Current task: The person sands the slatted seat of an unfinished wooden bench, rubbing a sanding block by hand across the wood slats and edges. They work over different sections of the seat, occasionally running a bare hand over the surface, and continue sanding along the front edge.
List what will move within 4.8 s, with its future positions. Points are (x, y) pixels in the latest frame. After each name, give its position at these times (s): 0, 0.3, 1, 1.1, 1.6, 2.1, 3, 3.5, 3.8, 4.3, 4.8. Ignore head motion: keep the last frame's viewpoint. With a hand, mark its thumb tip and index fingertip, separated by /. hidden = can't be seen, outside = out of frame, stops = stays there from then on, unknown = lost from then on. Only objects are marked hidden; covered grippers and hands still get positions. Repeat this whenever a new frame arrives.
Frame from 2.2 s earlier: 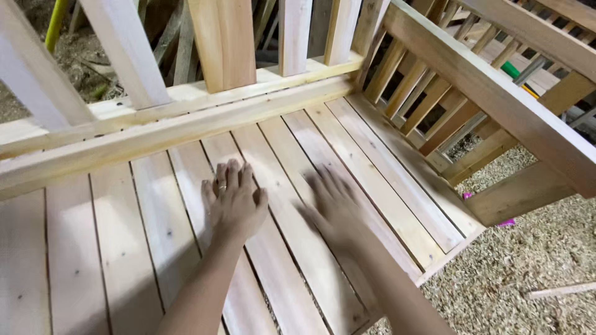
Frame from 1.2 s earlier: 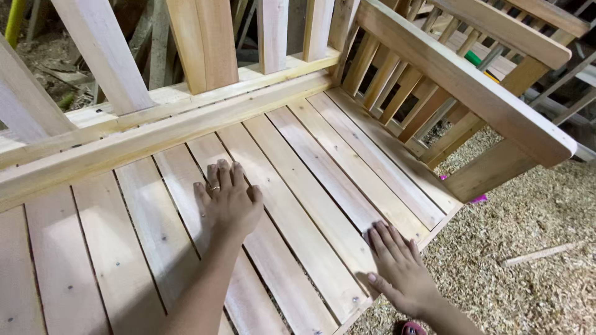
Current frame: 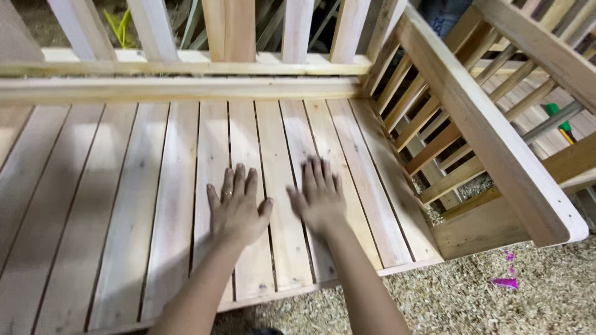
maroon sandpaper block: (314, 173) (323, 229) (318, 226) (309, 188) (325, 245) (329, 227) (336, 190) (362, 252) (347, 158) (340, 184) (365, 254)
right hand: (290, 188)/(310, 160) (294, 254)/(317, 212) (300, 242)/(313, 212) (290, 200)/(304, 176) (298, 269)/(320, 227) (302, 243)/(325, 208) (309, 209)/(331, 177) (334, 273)/(358, 231) (320, 171)/(344, 148) (318, 208)/(341, 176) (341, 284)/(364, 245)

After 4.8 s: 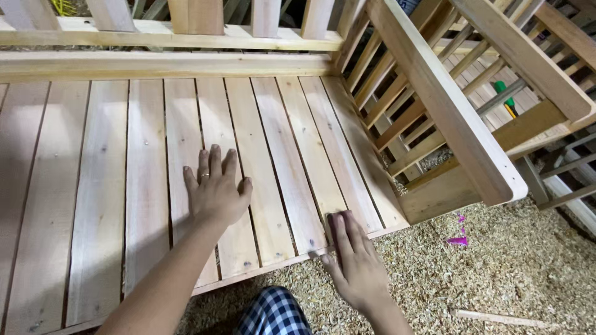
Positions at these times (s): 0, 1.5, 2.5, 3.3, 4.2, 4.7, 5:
maroon sandpaper block: (340, 227) (345, 223) (322, 237) (336, 230) (276, 125) (290, 174) (281, 139)
left hand: (247, 179)/(230, 148) (246, 182)/(229, 151) (245, 183)/(229, 152) (242, 185)/(227, 155) (247, 184)/(232, 155) (286, 189)/(277, 159) (297, 156)/(284, 132)
right hand: (319, 256)/(339, 218) (320, 227)/(340, 200) (287, 253)/(313, 212) (307, 249)/(330, 208) (249, 138)/(272, 112) (313, 158)/(325, 136) (320, 169)/(331, 148)

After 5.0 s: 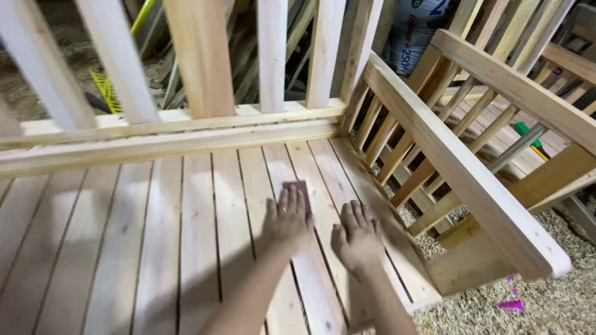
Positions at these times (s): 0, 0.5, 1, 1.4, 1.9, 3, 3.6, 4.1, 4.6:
maroon sandpaper block: (296, 197) (288, 206) (301, 160) (313, 219) (309, 228) (286, 161) (281, 163) (295, 241) (299, 207)
left hand: (313, 214)/(299, 190) (303, 221)/(289, 195) (313, 167)/(304, 145) (323, 225)/(317, 193) (320, 236)/(310, 202) (297, 171)/(285, 148) (293, 173)/(279, 151) (306, 250)/(295, 216) (313, 219)/(301, 189)

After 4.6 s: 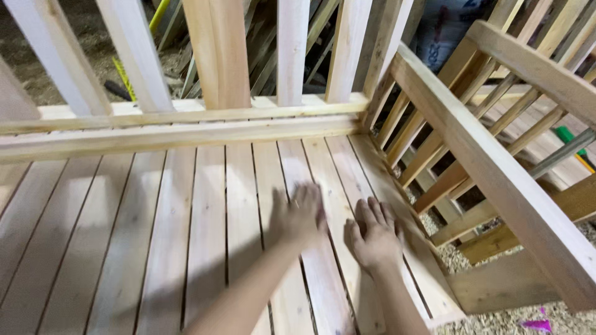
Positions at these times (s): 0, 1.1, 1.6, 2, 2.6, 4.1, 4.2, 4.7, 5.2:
maroon sandpaper block: (312, 205) (332, 282) (368, 279) (338, 209) (354, 272) (379, 242) (364, 201) (379, 249) (340, 156)
left hand: (326, 219)/(315, 186) (345, 293)/(336, 253) (372, 283)/(367, 248) (304, 234)/(297, 206) (306, 240)/(299, 212) (319, 190)/(309, 165) stops
right hand: (352, 223)/(364, 199) (381, 218)/(381, 201) (382, 286)/(387, 261) (310, 220)/(332, 193) (326, 289)/(345, 247) (360, 285)/(379, 247) (342, 232)/(362, 201) (365, 277)/(372, 244) (322, 177)/(335, 157)

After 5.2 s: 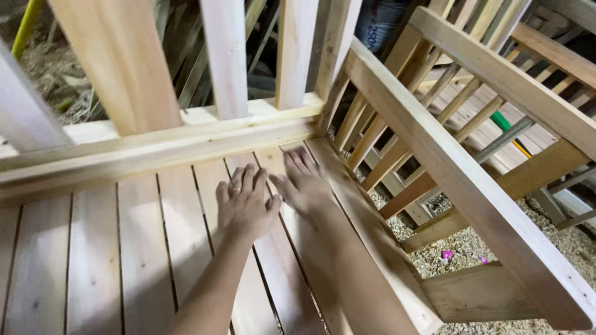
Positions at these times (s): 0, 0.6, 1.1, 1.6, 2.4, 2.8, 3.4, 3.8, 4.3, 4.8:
maroon sandpaper block: (297, 158) (301, 154) (297, 154) (343, 237) (345, 244) (317, 197) (305, 160) (370, 278) (308, 167) (339, 234)
left hand: (277, 198)/(260, 170) (278, 197)/(262, 169) (279, 198)/(263, 171) (280, 198)/(264, 171) (279, 201)/(263, 172) (278, 197)/(262, 168) (278, 198)/(262, 170) (289, 199)/(274, 170) stops
right hand: (281, 184)/(292, 158) (282, 168)/(292, 148) (283, 165)/(293, 154) (324, 262)/(332, 225) (318, 281)/(336, 234) (295, 229)/(311, 192) (283, 195)/(303, 166) (359, 323)/(369, 277) (292, 184)/(300, 161) (317, 267)/(334, 225)

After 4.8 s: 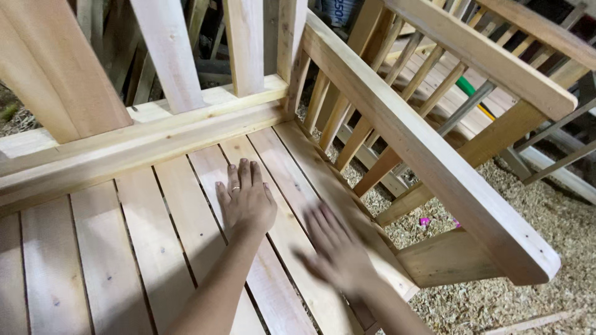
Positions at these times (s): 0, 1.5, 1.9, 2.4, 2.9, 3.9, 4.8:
maroon sandpaper block: (319, 217) (295, 149) (368, 248) (326, 174) (332, 195) (345, 237) (328, 181)
right hand: (300, 252)/(314, 208) (275, 172)/(288, 145) (341, 279)/(355, 233) (302, 200)/(317, 166) (383, 248)/(384, 240) (353, 252)/(357, 226) (304, 213)/(323, 182)

